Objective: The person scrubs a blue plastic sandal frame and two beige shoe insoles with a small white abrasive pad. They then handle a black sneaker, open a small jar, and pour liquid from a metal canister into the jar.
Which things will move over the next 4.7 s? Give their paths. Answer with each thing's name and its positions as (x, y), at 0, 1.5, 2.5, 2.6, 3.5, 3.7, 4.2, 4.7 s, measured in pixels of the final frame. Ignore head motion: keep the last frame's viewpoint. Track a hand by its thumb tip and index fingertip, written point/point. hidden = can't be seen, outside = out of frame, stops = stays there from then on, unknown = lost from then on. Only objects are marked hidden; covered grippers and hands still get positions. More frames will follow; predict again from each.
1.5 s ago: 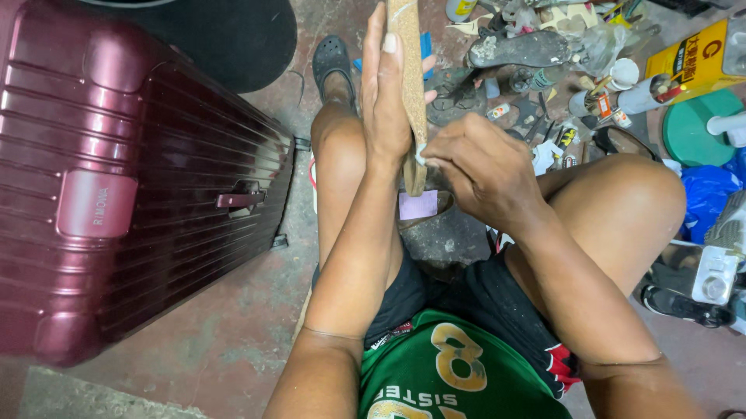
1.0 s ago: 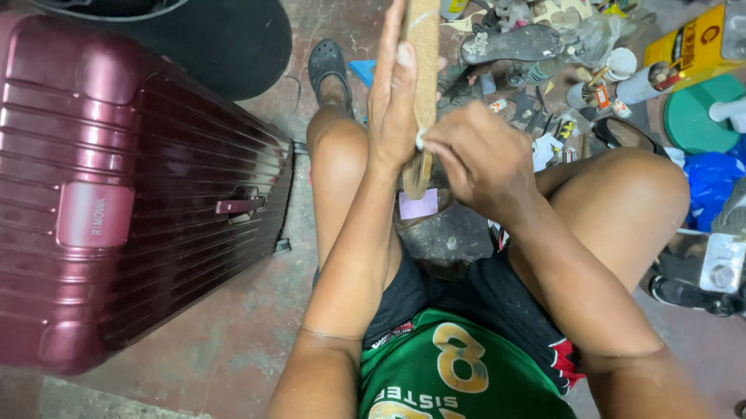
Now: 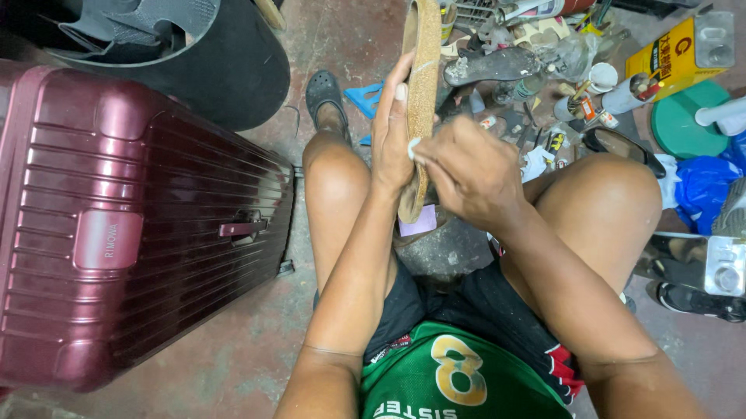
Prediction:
beige cork insole: (422, 107) (429, 116) (414, 115) (405, 111) (381, 112) (373, 111) (382, 115) (409, 118)
small white pad: (414, 148) (452, 84) (414, 115) (389, 158) (388, 196) (388, 191) (415, 133) (449, 72)
left hand: (403, 88)/(415, 52) (404, 96)/(423, 65) (376, 88)/(428, 71) (367, 86)/(427, 58) (342, 89)/(390, 54) (331, 87)/(382, 50) (338, 87)/(388, 35) (369, 91)/(428, 68)
right hand: (423, 150)/(422, 142) (455, 94)/(456, 88) (423, 119)/(422, 111) (399, 165)/(398, 162) (407, 197)/(399, 192) (401, 196)/(395, 186) (420, 146)/(414, 139) (455, 85)/(457, 82)

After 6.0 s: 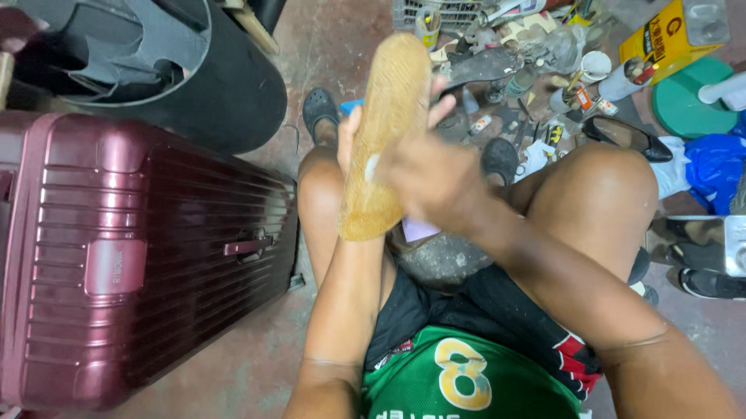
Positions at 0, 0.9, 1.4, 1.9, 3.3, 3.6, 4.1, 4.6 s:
beige cork insole: (386, 135) (364, 131) (374, 142) (379, 153) (382, 125) stops
small white pad: (373, 168) (365, 209) (389, 174) hidden hidden hidden hidden hidden
left hand: (356, 109)/(415, 74) (330, 100)/(386, 56) (343, 114)/(398, 84) (370, 122)/(384, 109) (348, 122)/(355, 142) (427, 220)/(418, 208) (400, 239)/(395, 235) (420, 213)/(409, 202)
right hand: (400, 175)/(378, 170) (385, 208)/(372, 198) (410, 163)/(394, 162) unknown

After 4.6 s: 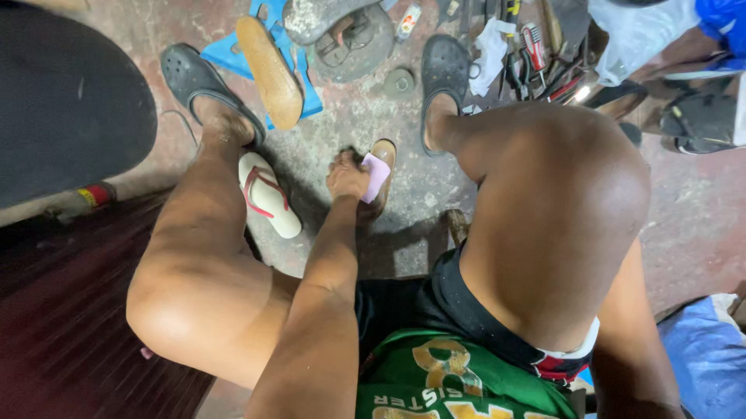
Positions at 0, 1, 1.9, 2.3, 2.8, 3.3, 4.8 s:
cork sandal sole with pink strap: (374, 179) (356, 144) (408, 170) (410, 180) (420, 196) (418, 195) (400, 164)
small white pad: hidden (715, 164) (392, 280) (392, 274) (440, 216) (439, 229) (391, 296)
left hand: (364, 161)/(347, 149) (357, 72)/(380, 49) (423, 85)/(415, 23) (422, 87)/(419, 27) (416, 85)/(430, 38) (410, 83)/(423, 35) (407, 78)/(398, 21)
right hand: (584, 190)/(580, 178) (723, 182)/(707, 181) (411, 278)/(399, 278) (415, 272)/(406, 272) (447, 218)/(456, 220) (447, 229)/(449, 231) (419, 290)/(402, 300)

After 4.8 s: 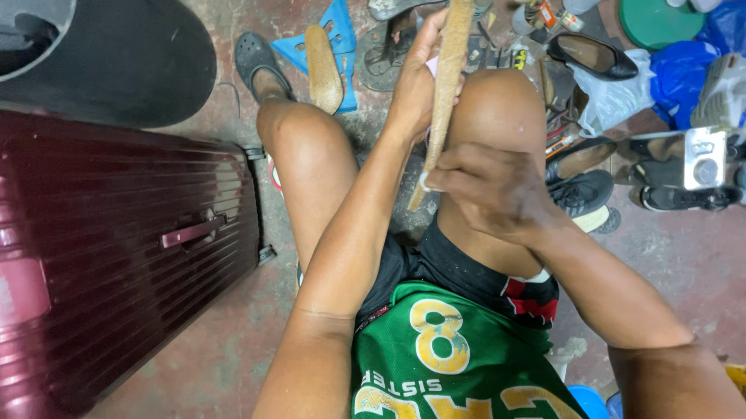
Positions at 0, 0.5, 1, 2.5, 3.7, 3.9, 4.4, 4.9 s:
cork sandal sole with pink strap: (444, 99) (425, 86) (355, 89) (478, 171) (442, 108) (449, 112) stops
small white pad: (425, 180) (479, 154) (444, 165) (524, 132) (428, 130) (453, 54) (449, 71) (455, 58)
left hand: (457, 47)/(460, 5) (424, 27)/outside (305, 18)/outside (468, 117)/(545, 143) (419, 27)/(456, 44) (430, 19)/(468, 33) (419, 21)/(455, 28) (420, 26)/(451, 28)
right hand: (448, 182)/(437, 178) (482, 158)/(480, 159) (457, 165)/(453, 161) (549, 113)/(546, 115) (436, 121)/(436, 115) (470, 66)/(474, 60) (453, 72)/(467, 63) (458, 61)/(469, 59)

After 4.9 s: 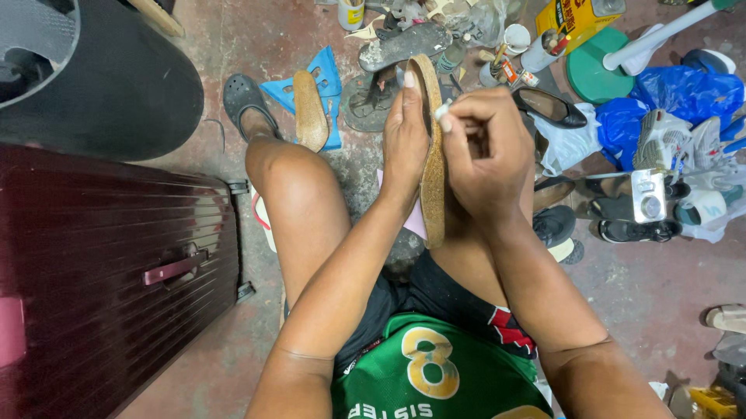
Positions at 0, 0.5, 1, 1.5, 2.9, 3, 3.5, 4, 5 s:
cork sandal sole with pink strap: (432, 152) (431, 144) (421, 139) (417, 143) (386, 137) (397, 144) (393, 145) (358, 132) (323, 133)
small white pad: (443, 113) (429, 146) (416, 203) (424, 201) (393, 200) (391, 150) (368, 114) (372, 233) (374, 203)
left hand: (408, 83)/(433, 85) (407, 75)/(429, 83) (399, 76)/(435, 102) (397, 84)/(430, 104) (388, 92)/(424, 87) (407, 93)/(440, 88) (407, 110)/(433, 113) (365, 81)/(391, 90) (330, 70)/(343, 81)
right hand: (445, 115)/(455, 114) (433, 165)/(435, 162) (434, 199)/(422, 193) (433, 201)/(427, 193) (399, 183)/(401, 179) (397, 154)/(402, 150) (388, 129)/(382, 129) (392, 229)/(373, 226) (385, 207)/(377, 204)

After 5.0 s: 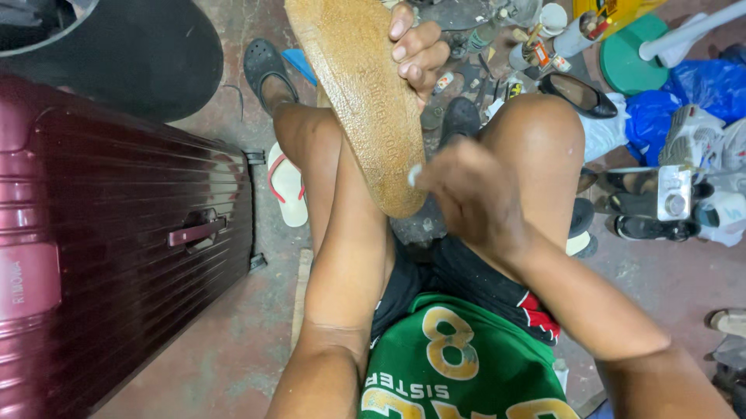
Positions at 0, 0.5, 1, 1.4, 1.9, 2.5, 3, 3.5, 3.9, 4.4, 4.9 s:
cork sandal sole with pink strap: (367, 95) (363, 94) (372, 102) (376, 105) (389, 107) (408, 112) (432, 121) (431, 131) (425, 126) (414, 120) (406, 120)
small white pad: (415, 176) (414, 210) (417, 146) (413, 118) (386, 125) (446, 82) (472, 22) (443, 19) (412, 78) (406, 105) (414, 65)
left hand: (383, 25)/(395, 39) (366, 21)/(386, 27) (391, 23)/(406, 44) (390, 32)/(422, 28) (410, 24)/outside (408, 34)/(452, 8) (462, 62)/(481, 48) (469, 93)/(478, 103) (473, 103)/(482, 78) (450, 71)/(476, 41) (415, 60)/(450, 40)
right hand: (426, 181)/(420, 176) (427, 220)/(418, 213) (425, 141)/(425, 135) (426, 129)/(418, 124) (406, 129)/(396, 124) (461, 79)/(461, 75) (489, 25)/(489, 28) (458, 36)/(461, 35) (445, 74)/(434, 68) (433, 96)/(423, 92) (435, 84)/(426, 72)

